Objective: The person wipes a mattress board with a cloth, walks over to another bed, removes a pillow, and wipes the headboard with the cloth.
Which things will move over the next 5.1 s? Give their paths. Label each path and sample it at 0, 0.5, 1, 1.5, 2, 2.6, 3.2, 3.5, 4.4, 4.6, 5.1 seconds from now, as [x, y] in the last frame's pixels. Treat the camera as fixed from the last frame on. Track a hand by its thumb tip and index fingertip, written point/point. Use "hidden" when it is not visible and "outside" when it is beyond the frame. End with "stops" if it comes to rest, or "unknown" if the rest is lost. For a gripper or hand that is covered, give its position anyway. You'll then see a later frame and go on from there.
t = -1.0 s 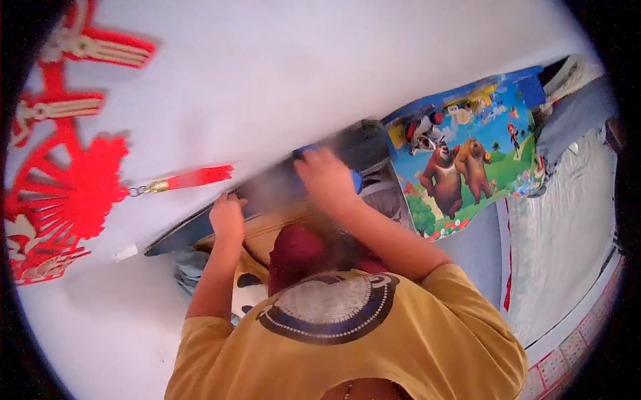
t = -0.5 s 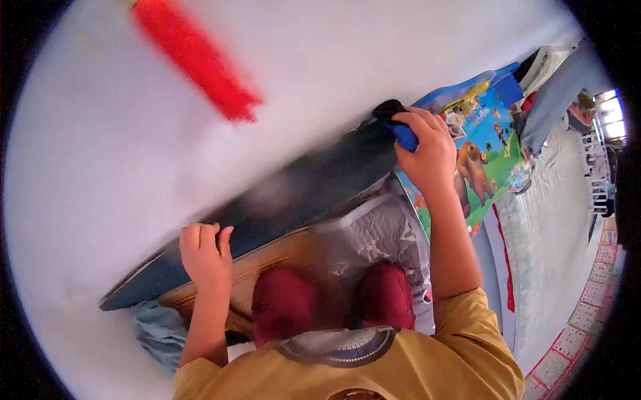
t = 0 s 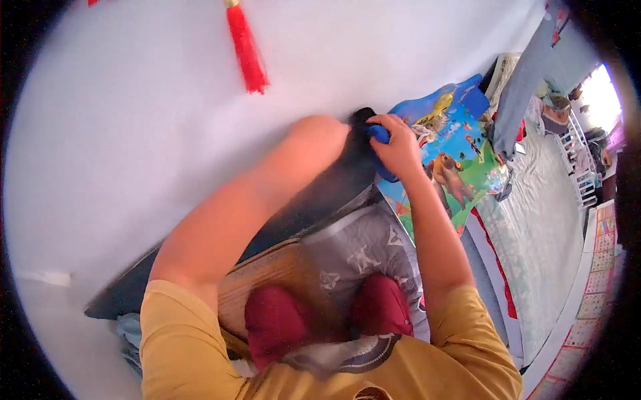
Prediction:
blue cloth with black edge: [379, 134] [383, 135] [380, 135] [378, 134] [343, 149] [295, 172] [297, 174] [287, 172] [341, 140] [261, 199] [375, 154]
green plastic bottle: hidden hidden hidden [317, 178] [348, 157] [416, 174] stops
left hand: [335, 137]/[341, 134] [338, 134]/[334, 137] [326, 133]/[324, 132] [308, 129]/[314, 129] [306, 166]/[308, 167] [244, 210]/[244, 200] [164, 251]/[163, 245] stops
right hand: [374, 139]/[372, 121] [379, 140]/[377, 122] [377, 142]/[376, 122] [375, 143]/[375, 120] [309, 170]/[312, 156] [297, 180]/[295, 159] [306, 180]/[294, 163] [293, 181]/[288, 160] [341, 147]/[342, 132] [270, 203]/[261, 185] [381, 141]/[385, 128]

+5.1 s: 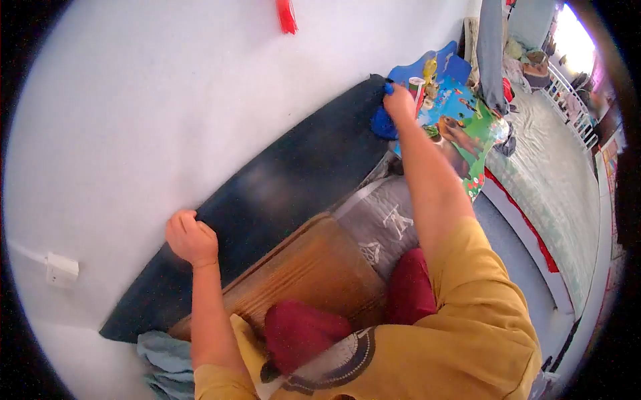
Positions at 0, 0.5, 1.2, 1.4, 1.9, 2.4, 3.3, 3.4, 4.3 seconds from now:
blue cloth with black edge: [385, 112] [371, 108] [345, 118] [306, 131] [333, 113] [206, 220] [247, 223] [263, 231] [229, 187]
gray-blue blanket: [166, 368] [166, 368] [166, 368] [166, 368] [166, 368] [166, 368] [166, 368] [166, 368] outside
left hand: [192, 220]/[192, 213] [194, 220]/[194, 213] [193, 219]/[192, 213] [192, 219]/[191, 214] [193, 219]/[192, 214] [194, 219]/[190, 215] [192, 220]/[189, 215] [187, 235]/[182, 230] outside
right hand: [387, 98]/[387, 88] [374, 92]/[388, 80] [350, 103]/[358, 89] [309, 136]/[303, 118] [339, 121]/[330, 102] [210, 225]/[205, 206] [229, 199]/[230, 194] [255, 202]/[244, 202] [224, 194]/[223, 172]

